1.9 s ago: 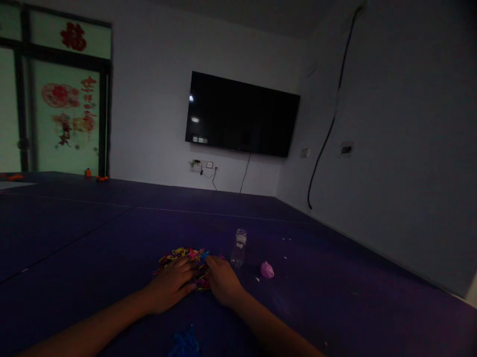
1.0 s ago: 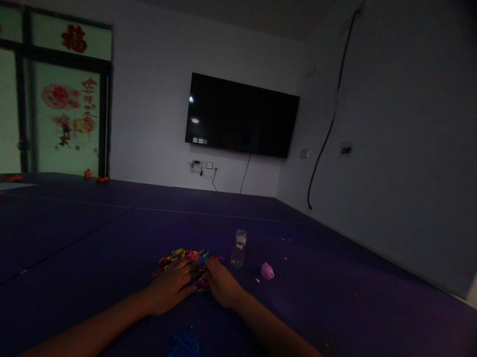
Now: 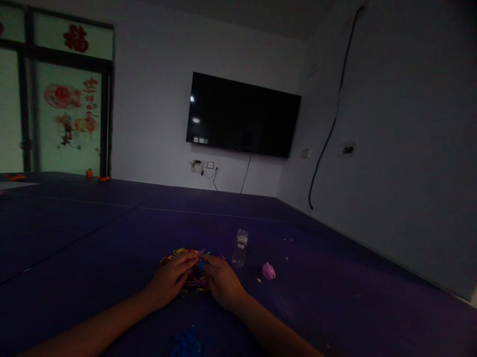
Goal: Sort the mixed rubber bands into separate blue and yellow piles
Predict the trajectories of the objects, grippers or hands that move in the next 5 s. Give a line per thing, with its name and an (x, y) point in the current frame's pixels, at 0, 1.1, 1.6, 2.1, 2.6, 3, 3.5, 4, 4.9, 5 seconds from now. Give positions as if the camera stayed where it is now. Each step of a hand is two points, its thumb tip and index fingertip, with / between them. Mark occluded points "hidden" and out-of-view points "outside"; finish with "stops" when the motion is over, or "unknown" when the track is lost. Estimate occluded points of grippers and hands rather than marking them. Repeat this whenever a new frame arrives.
bunch of blue rubber bands: (201, 265) (195, 268) (195, 269) (195, 269) (194, 274) (204, 258) (206, 264) (205, 265) (196, 276) (196, 276)
left hand: (188, 271)/(203, 262) (187, 267)/(195, 264) (188, 267)/(195, 259) (188, 268)/(197, 258) (187, 275)/(199, 261) (188, 268)/(197, 252) (189, 272)/(200, 258) (189, 274)/(199, 262) (188, 267)/(193, 270) (188, 267)/(193, 271)
right hand: (208, 277)/(196, 276) (201, 284)/(191, 277) (201, 283)/(191, 276) (201, 285)/(191, 279) (200, 288)/(189, 280) (207, 276)/(198, 253) (205, 273)/(202, 273) (204, 274)/(202, 277) (197, 286)/(192, 283) (197, 286)/(193, 284)

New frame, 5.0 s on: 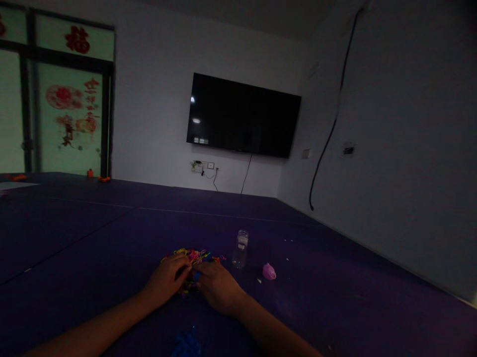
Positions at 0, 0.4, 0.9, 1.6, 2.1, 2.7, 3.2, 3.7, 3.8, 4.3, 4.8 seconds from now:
bunch of blue rubber bands: (197, 277) (197, 276) (197, 271) (198, 269) (197, 269) (201, 265) (200, 264) (201, 263) (201, 263) (202, 262) (206, 258)
left hand: (189, 268)/(193, 272) (188, 268)/(191, 274) (188, 267)/(191, 273) (189, 267)/(193, 269) (189, 269)/(194, 268) (190, 276)/(199, 265) (190, 276)/(198, 265) (191, 277)/(200, 268) (191, 278)/(201, 268) (191, 279)/(202, 260) (192, 279)/(203, 260)
right hand: (197, 287)/(193, 285) (198, 286)/(193, 282) (199, 283)/(191, 274) (200, 283)/(192, 271) (199, 283)/(192, 272) (201, 285)/(193, 265) (200, 286)/(193, 263) (201, 286)/(193, 261) (202, 286)/(194, 261) (203, 286)/(195, 261) (205, 280)/(202, 250)

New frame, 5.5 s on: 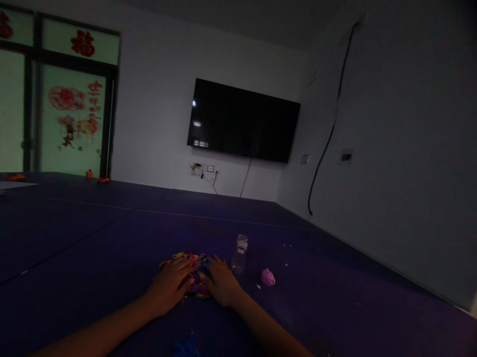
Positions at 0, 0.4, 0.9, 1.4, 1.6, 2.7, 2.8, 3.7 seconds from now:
bunch of blue rubber bands: (206, 265) (206, 267) (198, 276) (198, 279) (198, 281) (196, 277) (195, 277) (200, 270)
left hand: (190, 279)/(197, 271) (191, 279)/(198, 272) (186, 273)/(198, 259) (186, 274)/(196, 271) (187, 273)/(194, 274) (188, 270)/(189, 274) (188, 271)/(189, 274) (187, 280)/(200, 266)
right hand: (200, 277)/(203, 269) (201, 278)/(202, 274) (195, 291)/(192, 285) (195, 290)/(190, 293) (196, 290)/(190, 292) (191, 294)/(187, 282) (191, 294)/(188, 283) (198, 288)/(193, 274)

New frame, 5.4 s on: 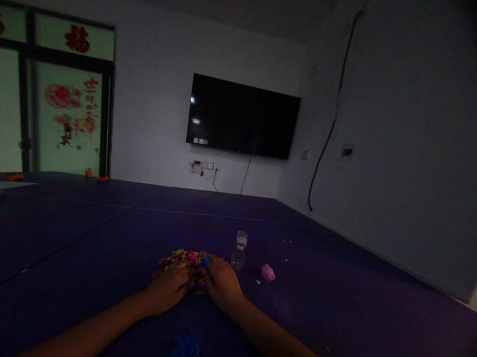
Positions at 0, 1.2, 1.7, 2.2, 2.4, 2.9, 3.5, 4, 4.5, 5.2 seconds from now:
bunch of blue rubber bands: (206, 261) (197, 276) (196, 276) (195, 275) (195, 275) (194, 276) (203, 266) (204, 268) stops
left hand: (193, 285)/(208, 282) (184, 269)/(193, 268) (183, 270)/(191, 266) (184, 274)/(192, 268) (185, 276)/(193, 271) (186, 277)/(196, 270) (187, 264)/(191, 252) (189, 269)/(192, 264) (187, 272)/(193, 262) (188, 268)/(195, 269)
right hand: (205, 272)/(199, 262) (200, 286)/(192, 284) (199, 288)/(191, 285) (197, 288)/(189, 282) (197, 289)/(191, 288) (196, 292)/(188, 282) (203, 277)/(199, 271) (203, 275)/(201, 274) (201, 277)/(199, 277) (201, 278)/(200, 277)

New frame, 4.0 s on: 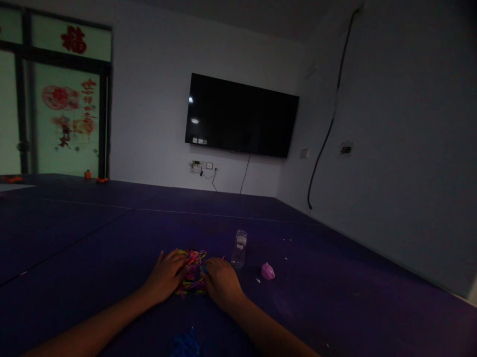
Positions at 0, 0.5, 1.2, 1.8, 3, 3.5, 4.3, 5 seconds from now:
left hand: (190, 268)/(192, 264) (188, 272)/(193, 261) (188, 268)/(196, 269) (193, 276)/(202, 266) (186, 275)/(190, 280) (189, 281)/(197, 286) (190, 270)/(198, 272) (189, 270)/(198, 271)

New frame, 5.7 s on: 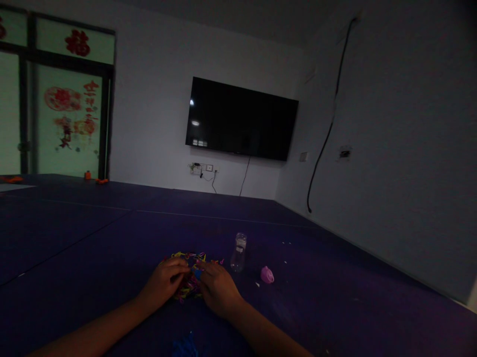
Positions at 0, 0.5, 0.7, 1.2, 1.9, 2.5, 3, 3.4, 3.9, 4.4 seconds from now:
left hand: (184, 272)/(193, 274) (184, 274)/(191, 275) (183, 273)/(191, 276) (182, 273)/(193, 273) (181, 276)/(193, 269) (184, 278)/(196, 267) (187, 264)/(192, 272) (188, 267)/(190, 276) (190, 272)/(188, 282) (189, 274)/(190, 288)
right hand: (201, 283)/(193, 279) (196, 288)/(190, 281) (197, 288)/(191, 285) (196, 289)/(191, 284) (195, 289)/(193, 287) (198, 287)/(193, 283) (196, 290)/(192, 286) (197, 290)/(189, 283) (196, 293)/(187, 280) (196, 295)/(186, 277)

